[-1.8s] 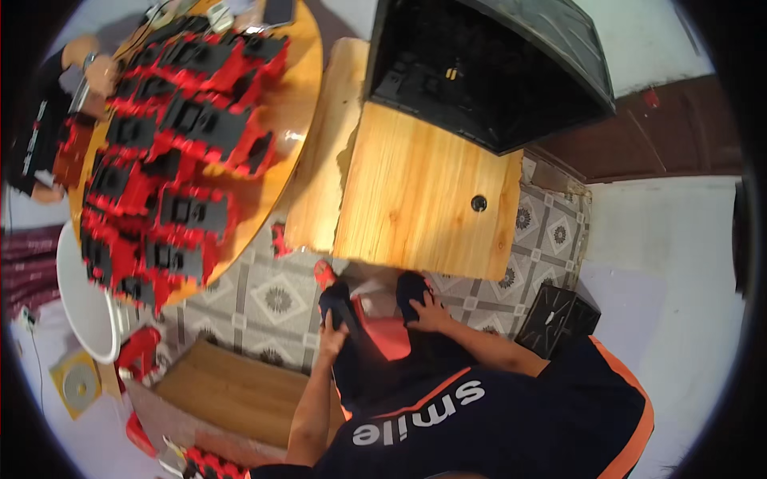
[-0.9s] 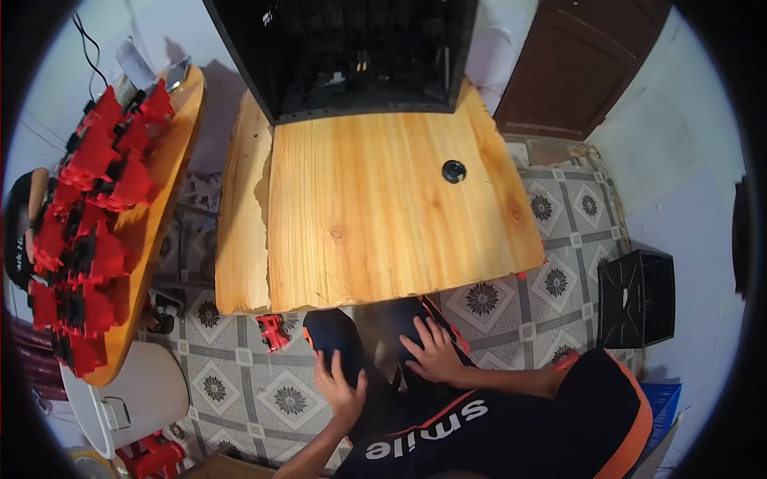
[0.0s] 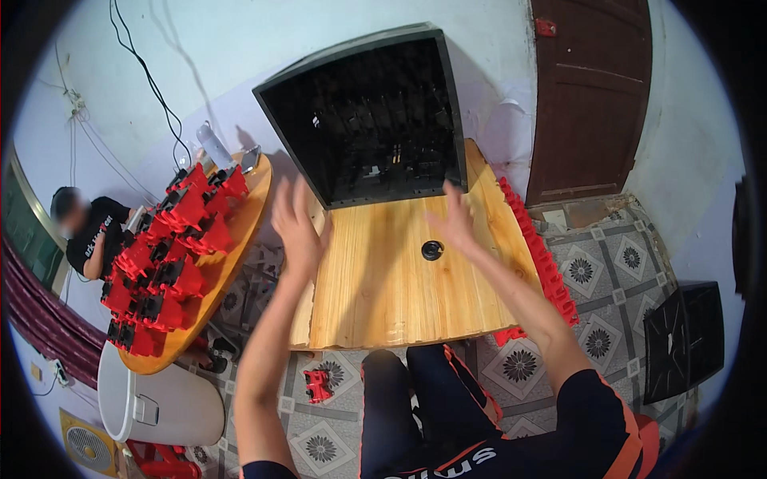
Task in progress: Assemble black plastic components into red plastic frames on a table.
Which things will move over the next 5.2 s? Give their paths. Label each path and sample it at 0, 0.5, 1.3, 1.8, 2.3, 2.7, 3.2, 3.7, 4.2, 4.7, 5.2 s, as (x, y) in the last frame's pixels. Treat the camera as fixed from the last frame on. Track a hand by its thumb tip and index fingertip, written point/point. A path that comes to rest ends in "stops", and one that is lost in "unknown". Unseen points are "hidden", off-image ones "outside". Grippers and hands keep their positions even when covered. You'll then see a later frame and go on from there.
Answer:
large black plastic crate: (374, 120) (375, 122) (378, 129) (377, 136) (344, 137) (373, 141) (380, 173) (378, 165) (377, 157) (375, 149) (375, 149)
black plastic chassis piece: hidden hidden hidden hidden hidden hidden hidden (372, 453) (372, 453) (372, 453) (359, 430)
black plastic chassis piece: hidden hidden hidden hidden hidden (368, 338) (368, 338) (371, 334) (360, 306) hidden hidden
left hand: (325, 213)/(302, 179) (317, 75)/(303, 35) (320, 69)/(313, 68) (329, 62)/(322, 60) (301, 87)/(296, 81) (335, 68)/(319, 49) (377, 222)/(372, 194) (376, 355)/(377, 316) (350, 292)/(345, 274) (340, 409)/(321, 410) (360, 435)/(354, 438)
right hand: (428, 217)/(448, 183) (428, 180)/(458, 185) (404, 195)/(450, 181) (394, 193)/(432, 170) (382, 203)/(399, 177) (415, 199)/(420, 189) (405, 198)/(413, 182) (432, 339)/(416, 310) (369, 333)/(356, 301) (392, 290)/(382, 275) (401, 366)/(393, 353)

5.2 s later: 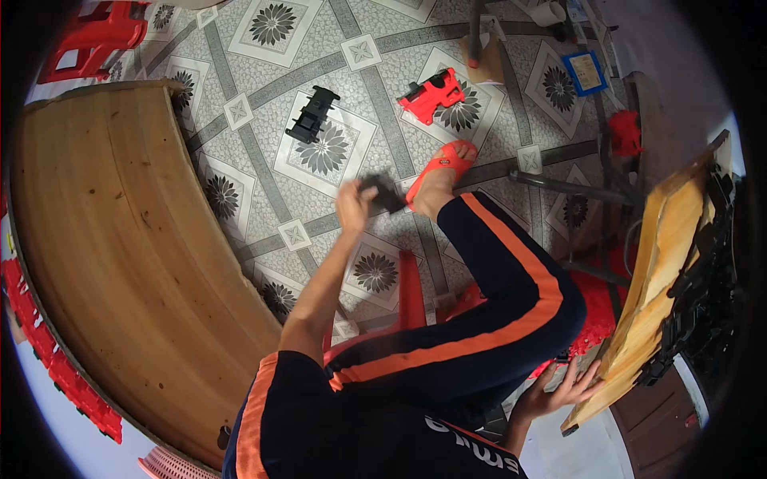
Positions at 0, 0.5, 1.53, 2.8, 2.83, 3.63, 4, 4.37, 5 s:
red plastic frame: hidden hidden hidden (523, 263) (523, 263) (523, 263) (523, 263) (517, 265) (496, 318)
black plastic chassis piece: (382, 193) (338, 150) hidden hidden hidden hidden hidden hidden hidden
black plastic chassis piece: hidden hidden (521, 360) (489, 318) (488, 320) hidden hidden hidden hidden
black plastic chassis piece: hidden hidden (465, 356) (465, 356) (465, 356) (465, 356) (465, 356) (457, 342) (459, 326)
left hand: (372, 191)/(360, 182) (311, 148)/(304, 144) unknown
right hand: (559, 365)/(577, 356) (531, 390)/(544, 381) (489, 369)/(494, 372) (477, 319)/(493, 322) (476, 321)/(490, 324) (612, 478)/(625, 467) (465, 357)/(454, 357) (452, 332)/(447, 330) (457, 316)/(455, 312)

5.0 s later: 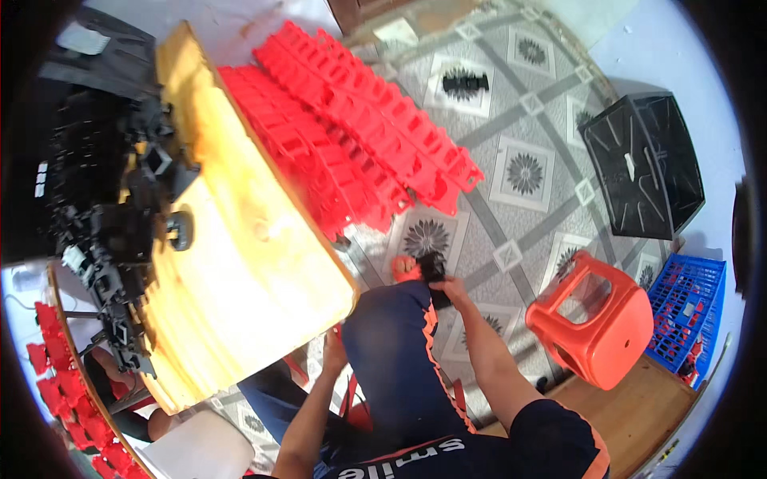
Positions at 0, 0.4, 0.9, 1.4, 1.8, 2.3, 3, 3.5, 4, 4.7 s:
red plastic frame: (337, 335) (325, 388) (241, 452) (158, 340) (157, 356) (159, 351) (176, 456) (200, 466) (193, 471) (207, 447)
black plastic chassis piece: (465, 84) (465, 84) (465, 84) (465, 84) (453, 79) (518, 151) (179, 322) (189, 407) (188, 435) outside
black plastic chassis piece: (436, 285) (481, 252) hidden hidden hidden hidden hidden hidden hidden hidden
black plastic chassis piece: (430, 266) (490, 246) hidden hidden hidden hidden hidden hidden hidden hidden
left hand: (342, 335)/(343, 322) (347, 397)/(302, 364) (302, 430)/(213, 394) (208, 372)/(170, 369) (193, 401)/(187, 377) (215, 405)/(197, 388) (188, 454)/(184, 406) (218, 464)/(206, 411) (196, 462)/(190, 417) (196, 434)/(187, 390)
right hand: (428, 285)/(430, 281) (464, 255)/(475, 246) (68, 172)/(86, 103) (497, 129)/(504, 119) (455, 97)/(454, 70) (511, 171)/(521, 161) (250, 277)/(216, 196) (238, 318)/(204, 319) (240, 363)/(215, 354) (230, 458)/(205, 463)

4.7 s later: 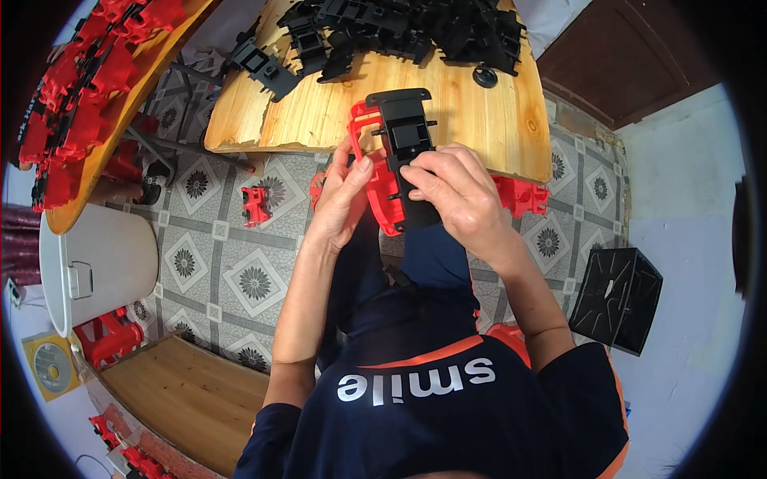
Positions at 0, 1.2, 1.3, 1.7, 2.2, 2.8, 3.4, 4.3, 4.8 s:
assembled red and black toy car body: (254, 206) (254, 206) (254, 206) (254, 206) (254, 206) (254, 206) (254, 206) (259, 217) (180, 267)
red plastic frame: (376, 174) (293, 249) (240, 263) (83, 410) (95, 407) (99, 408) hidden hidden (97, 423)
black plastic chassis piece: (409, 156) (399, 169) (382, 160) (240, 144) (85, 418) hidden hidden hidden (95, 430)
left hand: (368, 158)/(364, 133) (390, 162)/(340, 118) (363, 154)/(317, 116) (285, 191)/(195, 158) (85, 391)/(97, 404) (133, 283)/(130, 286) (271, 212)/(238, 217) (234, 257)/(214, 255) (147, 285)/(149, 274)
right hand: (422, 194)/(414, 172) (408, 108)/(394, 90) (400, 109)/(386, 77) (297, 179)/(295, 112) (224, 253)/(200, 226) (306, 252)/(298, 237) (397, 224)/(391, 211) (251, 203)/(257, 158) (296, 262)/(283, 230)

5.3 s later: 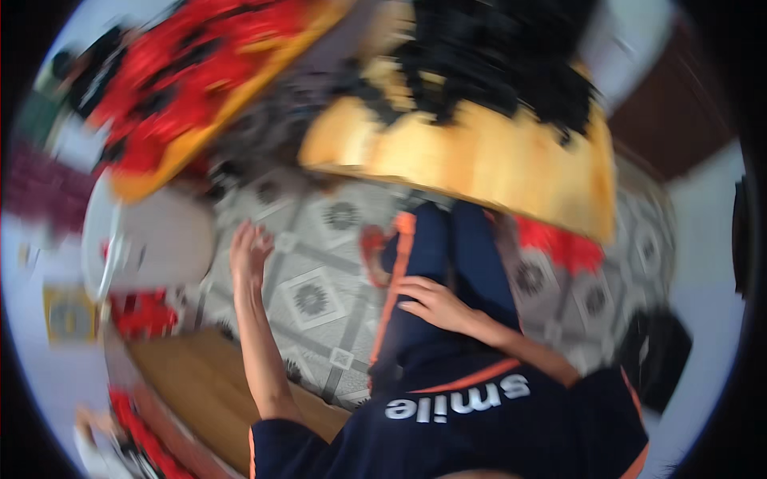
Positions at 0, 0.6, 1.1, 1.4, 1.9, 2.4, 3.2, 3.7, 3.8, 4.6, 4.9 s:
stack of nested red frames: hidden (599, 247) (599, 247) (599, 247) (582, 220) (605, 232) (638, 278) (507, 174) (501, 168) (483, 163) (493, 155)
black plastic chassis piece: (375, 101) (375, 101) (375, 101) (375, 101) (375, 101) (375, 101) (375, 101) (375, 101) (375, 101) (375, 101) (356, 73)
left hand: (247, 227)/(246, 219) (479, 169)/(476, 151) (545, 220)/(545, 194) (592, 302)/(582, 283) (578, 257)/(566, 256) (596, 275)/(585, 268) (589, 293)/(609, 315) (451, 207)/(481, 219) (442, 196)/(471, 207) (445, 194)/(369, 167) (483, 207)/(427, 155)
right hand: (405, 305)/(400, 289) (608, 213)/(617, 205) (587, 260)/(602, 262) (588, 201)/(605, 194) (581, 189)/(587, 169) (615, 207)/(621, 183) (624, 177)/(621, 154) (554, 122)/(564, 114) (528, 113)/(544, 107) (385, 108)/(387, 77) (371, 91)/(368, 55)

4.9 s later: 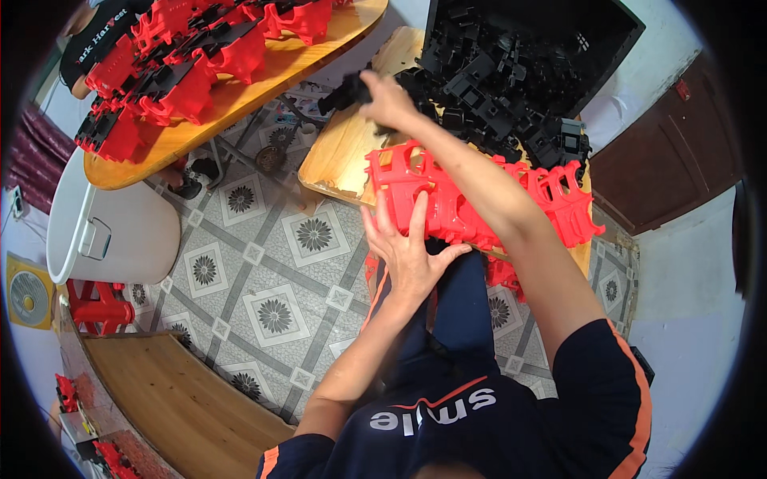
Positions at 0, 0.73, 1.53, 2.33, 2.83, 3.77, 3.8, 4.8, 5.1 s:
stack of nested red frames: (479, 198) (479, 198) (488, 186) (463, 181) stops
red plastic frame: (573, 204) (573, 204) (568, 204) (539, 201) (579, 208) (569, 206) (574, 206) (436, 284) (436, 327)
black plastic chassis piece: (350, 92) (472, 200) (576, 234) (556, 210) (505, 323) stops
black plastic chassis piece: (348, 91) (341, 89) (370, 114) (505, 184) (544, 235) (500, 148) (500, 148) hidden hidden
left hand: (466, 247)/(421, 192) (338, 106)/(332, 100) (379, 146)/(355, 139) (481, 225)/(472, 194) (519, 271)/(519, 248) (520, 238)/(530, 216) (516, 236)/(527, 216) (424, 264)/(452, 251) (432, 299)/(455, 314)
right hand: (362, 114)/(365, 75) (474, 230)/(476, 193) (578, 233)/(600, 227) (564, 204)/(568, 190) (584, 247)/(600, 230) (580, 217)/(583, 213) (580, 217)/(582, 214) (562, 304)/(561, 301) (478, 342)/(479, 340)

